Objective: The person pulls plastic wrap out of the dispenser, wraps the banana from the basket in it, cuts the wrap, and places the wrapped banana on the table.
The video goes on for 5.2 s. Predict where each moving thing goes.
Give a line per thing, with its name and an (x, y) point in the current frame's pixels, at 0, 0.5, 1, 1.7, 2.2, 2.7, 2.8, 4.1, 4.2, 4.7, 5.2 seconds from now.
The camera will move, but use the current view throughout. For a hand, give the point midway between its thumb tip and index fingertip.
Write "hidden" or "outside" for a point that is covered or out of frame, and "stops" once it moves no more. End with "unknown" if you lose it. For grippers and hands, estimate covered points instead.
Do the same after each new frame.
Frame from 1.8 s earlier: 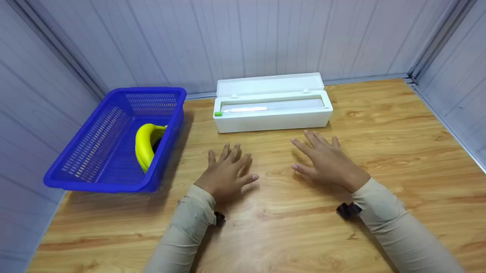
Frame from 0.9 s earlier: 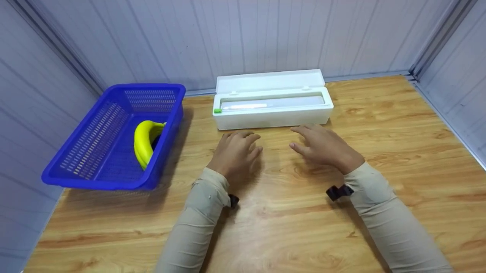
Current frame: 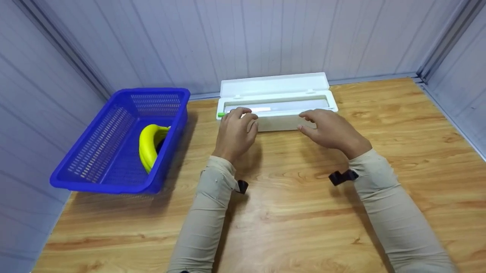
left hand: (254, 120) (251, 114) (252, 117) (249, 115) (249, 116) (247, 116) (246, 115) (241, 111) (241, 110) (243, 111) (238, 109)
right hand: (296, 121) (305, 111) (306, 111) (307, 112) (308, 113) (310, 111) (310, 110) (312, 108) (311, 108) (314, 108) (316, 105)

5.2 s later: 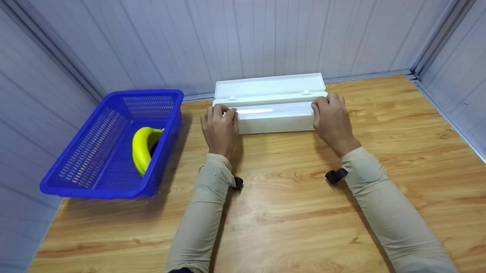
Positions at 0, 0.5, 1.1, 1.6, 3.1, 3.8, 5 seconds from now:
left hand: (233, 110) (233, 110) (232, 104) (229, 102) (227, 99) (226, 96) (223, 99)
right hand: (312, 104) (310, 103) (312, 100) (313, 97) (304, 106) (295, 104) (303, 103)

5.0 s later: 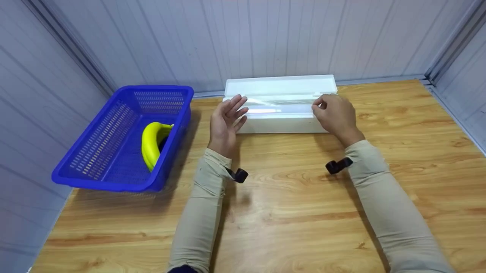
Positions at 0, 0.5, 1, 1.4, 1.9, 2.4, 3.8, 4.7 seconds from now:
left hand: (233, 97) (235, 101) (240, 104) (241, 105) (241, 103) (238, 110) (234, 102) (231, 94)
right hand: (313, 104) (313, 107) (312, 112) (313, 106) (314, 107) (324, 100) (326, 100) (328, 93)

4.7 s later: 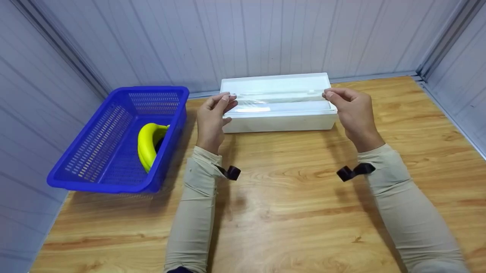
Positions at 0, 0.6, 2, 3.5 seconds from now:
clear plastic wrap: (279, 101) (278, 98) (280, 91) (277, 84)
left hand: (227, 93) (224, 90) (223, 83) (213, 77)
right hand: (323, 91) (324, 85) (330, 80) (335, 72)

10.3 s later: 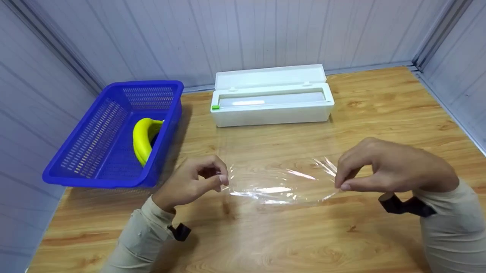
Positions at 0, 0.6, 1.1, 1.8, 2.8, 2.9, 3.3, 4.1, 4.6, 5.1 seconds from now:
left hand: (224, 176) (231, 194) (229, 211) (228, 188) (221, 135) (220, 131) (223, 122) (218, 119) (223, 115) (221, 111)
right hand: (339, 186) (323, 203) (319, 208) (313, 204) (310, 145) (312, 138) (323, 118) (318, 109) (313, 108) (315, 101)

